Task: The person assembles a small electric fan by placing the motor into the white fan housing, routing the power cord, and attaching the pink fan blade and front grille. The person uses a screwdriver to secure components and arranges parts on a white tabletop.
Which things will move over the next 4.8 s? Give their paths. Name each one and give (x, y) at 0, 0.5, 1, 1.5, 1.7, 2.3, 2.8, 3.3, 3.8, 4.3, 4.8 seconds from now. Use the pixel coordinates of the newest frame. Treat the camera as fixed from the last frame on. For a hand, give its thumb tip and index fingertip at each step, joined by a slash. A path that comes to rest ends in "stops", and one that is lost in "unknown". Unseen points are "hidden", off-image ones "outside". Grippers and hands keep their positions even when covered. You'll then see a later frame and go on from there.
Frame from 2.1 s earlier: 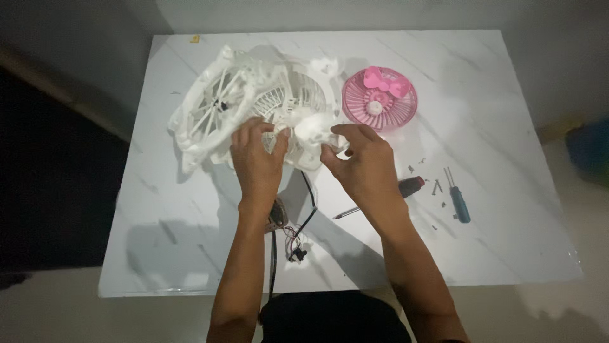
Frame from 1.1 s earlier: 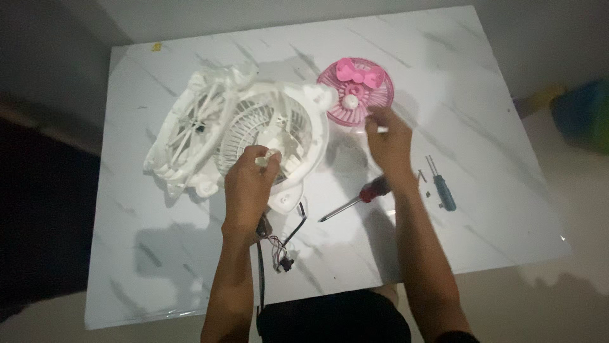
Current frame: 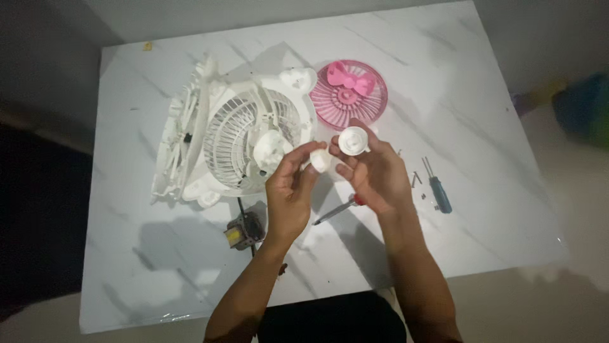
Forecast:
round pink grille: (349, 95) (349, 95) (349, 95) (349, 95) (349, 95) (349, 95) (349, 95) (353, 100) (347, 131) (351, 130) (331, 126)
pink plastic bow: (350, 79) (350, 79) (350, 79) (350, 79) (350, 79) (350, 79) (350, 79) (350, 79) (354, 118) (374, 110) (433, 119)
translucent fan blade: (343, 155) (343, 155) (343, 155) (343, 155) (345, 155) (330, 144) (259, 163) (251, 129) stops
round white cap nut: (353, 141) (342, 152) (302, 171) (306, 184) stops
small white knob: (321, 160) (336, 161) (288, 170) (298, 179) (298, 179) hidden hidden hidden hidden hidden hidden
left hand: (316, 165)/(315, 145) (333, 166)/(330, 144) (286, 181)/(280, 169) (288, 183)/(281, 173) (293, 189)/(287, 176) (291, 204)/(289, 195) (292, 209)/(290, 199) (297, 204)/(290, 193) (336, 184)/(325, 160) (329, 138)/(318, 129) (300, 176)/(286, 161)
right hand: (373, 136)/(352, 122) (351, 154)/(342, 135) (294, 180)/(297, 159) (338, 171)/(356, 150) (344, 160)/(356, 143) (341, 157)/(345, 138) (276, 162)/(276, 148) (353, 138)/(350, 132) (372, 119)/(390, 108) (379, 125)/(382, 127) (433, 139)/(428, 131)

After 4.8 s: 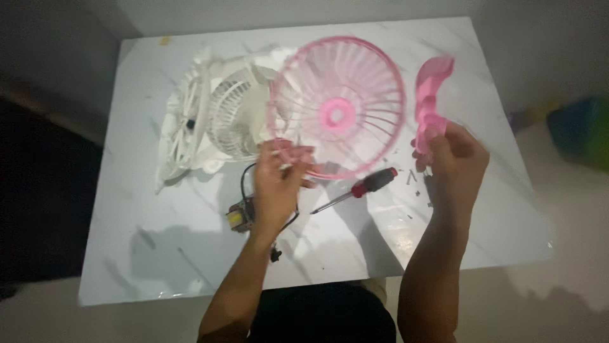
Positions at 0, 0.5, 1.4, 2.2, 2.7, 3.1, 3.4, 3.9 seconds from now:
round pink grille: (336, 110) (276, 132) (354, 106) (367, 122) (405, 115) stops
pink plastic bow: (431, 103) (367, 121) (354, 129) (357, 113) stops
left hand: (303, 160)/(290, 145) (250, 169)/(246, 181) (330, 147)/(319, 142) (338, 157)/(331, 150) (358, 228)/(352, 202) (330, 228)/(334, 215) (195, 195)/(235, 183) (190, 154)/(209, 153)
right hand: (431, 131)/(427, 124) (382, 136)/(382, 133) (365, 130)/(369, 127) (405, 145)/(394, 139) (428, 129)/(418, 135) (426, 141)/(438, 139) (342, 146)/(347, 132) (293, 141)/(296, 131)

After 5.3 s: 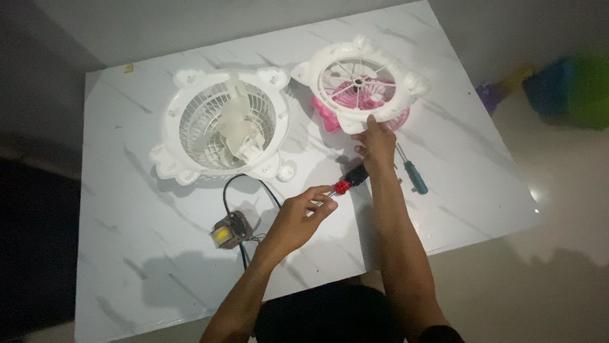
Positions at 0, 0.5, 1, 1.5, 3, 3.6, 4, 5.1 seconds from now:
white fan housing with grille: (226, 124) (226, 124) (226, 124) (226, 124) (227, 129) (219, 133) (224, 137) (239, 131)
white spoked front frame: (360, 84) (357, 85) (343, 89) stops
translucent fan blade: (233, 121) (233, 121) (233, 111) (222, 119) (367, 95) stops
white vented motor cover: (247, 146) (247, 146) (247, 146) (247, 146) (247, 146) (243, 133) (353, 98) (325, 94)
left hand: (334, 204)/(330, 189) (293, 182)/(290, 181) (256, 131)/(245, 135) (225, 122)/(221, 124) (290, 187)/(278, 166) (288, 193)/(277, 172) (289, 196)/(279, 176) (299, 212)/(290, 189)
right hand: (371, 115)/(364, 123) (358, 132)/(361, 122) (271, 158)/(283, 131) (268, 161)/(280, 134) (289, 146)/(291, 134) (275, 134)/(277, 126) (374, 105)/(375, 98) (294, 141)/(305, 117)

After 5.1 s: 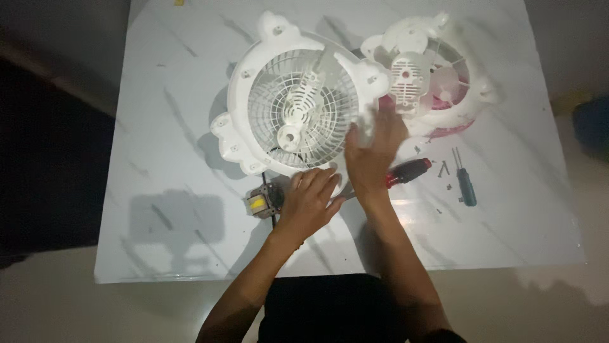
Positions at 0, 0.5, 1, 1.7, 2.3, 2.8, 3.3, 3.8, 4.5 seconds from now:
white fan housing with grille: (300, 105) (290, 104) (314, 57) (325, 66) (349, 95) (345, 71) (342, 78) (342, 78) (331, 147)
left hand: (341, 200)/(337, 175) (333, 194)/(326, 169) (298, 129)/(282, 97) (275, 109)/(275, 87) (229, 86)/(273, 80) (290, 115)/(283, 83) (275, 109)/(276, 86) (278, 116)/(273, 88) (255, 127)/(277, 108)
right hand: (355, 126)/(377, 103) (357, 131)/(364, 118) (370, 120)/(380, 106) (366, 135)/(376, 116) (402, 129)/(389, 113) (389, 142)/(374, 119) (380, 150)/(372, 127) (384, 149)/(365, 129) (423, 129)/(398, 117)

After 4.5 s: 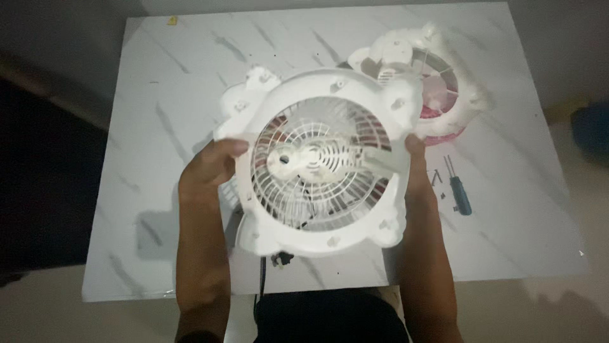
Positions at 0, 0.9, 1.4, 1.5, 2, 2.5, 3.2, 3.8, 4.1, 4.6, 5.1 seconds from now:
white fan housing with grille: (322, 162) (315, 108) (315, 125) (313, 129) (307, 136) (307, 137) (314, 147) (333, 109) (316, 89) (277, 113) (276, 106)
left hand: (240, 145)/(263, 124) (249, 178)/(253, 149) (240, 161)/(252, 130) (238, 164)/(253, 138) (225, 158)/(248, 147) (220, 156)/(249, 145) (235, 159)/(251, 153) (162, 90)/(220, 73) (288, 164)/(268, 131) (231, 160)/(229, 132) (229, 155)/(225, 130)
right hand: (414, 141)/(389, 128) (392, 134)/(375, 123) (393, 135)/(376, 123) (393, 136)/(373, 124) (393, 136)/(368, 125) (396, 134)/(370, 122) (401, 123)/(412, 97) (385, 137)/(381, 121) (341, 154)/(363, 137) (299, 230)/(299, 203) (251, 227)/(266, 195)

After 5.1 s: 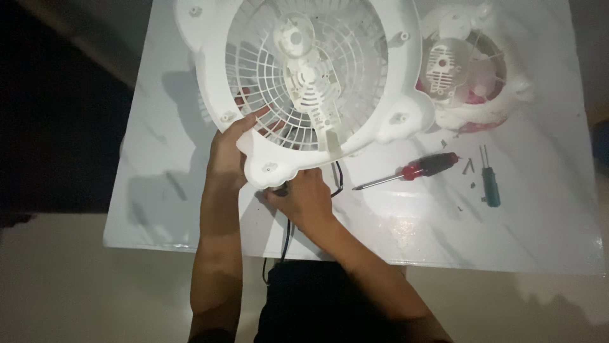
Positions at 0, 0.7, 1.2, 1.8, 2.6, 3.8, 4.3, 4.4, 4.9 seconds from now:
white fan housing with grille: (306, 69) (291, 55) (290, 85) (285, 128) (282, 152) (362, 127) stops
fan motor with power cord: (279, 191) (364, 220) (440, 211) (432, 172) (444, 168) (427, 102) (431, 106) (436, 103) (438, 99)
left hand: (251, 117)/(248, 91) (242, 92)/(254, 84) (242, 120)/(252, 108) (231, 160)/(237, 142) (225, 161)/(236, 165) (298, 180)/(305, 189) (321, 222)/(324, 235) (304, 204)/(314, 213) (352, 122)/(354, 123)
right hand: (266, 195)/(283, 163) (341, 249)/(364, 171) (391, 241)/(431, 169) (406, 193)/(434, 117) (440, 196)/(442, 111) (450, 114)/(430, 77) (438, 114)/(437, 74) (442, 114)/(448, 69) (432, 112)/(458, 76)

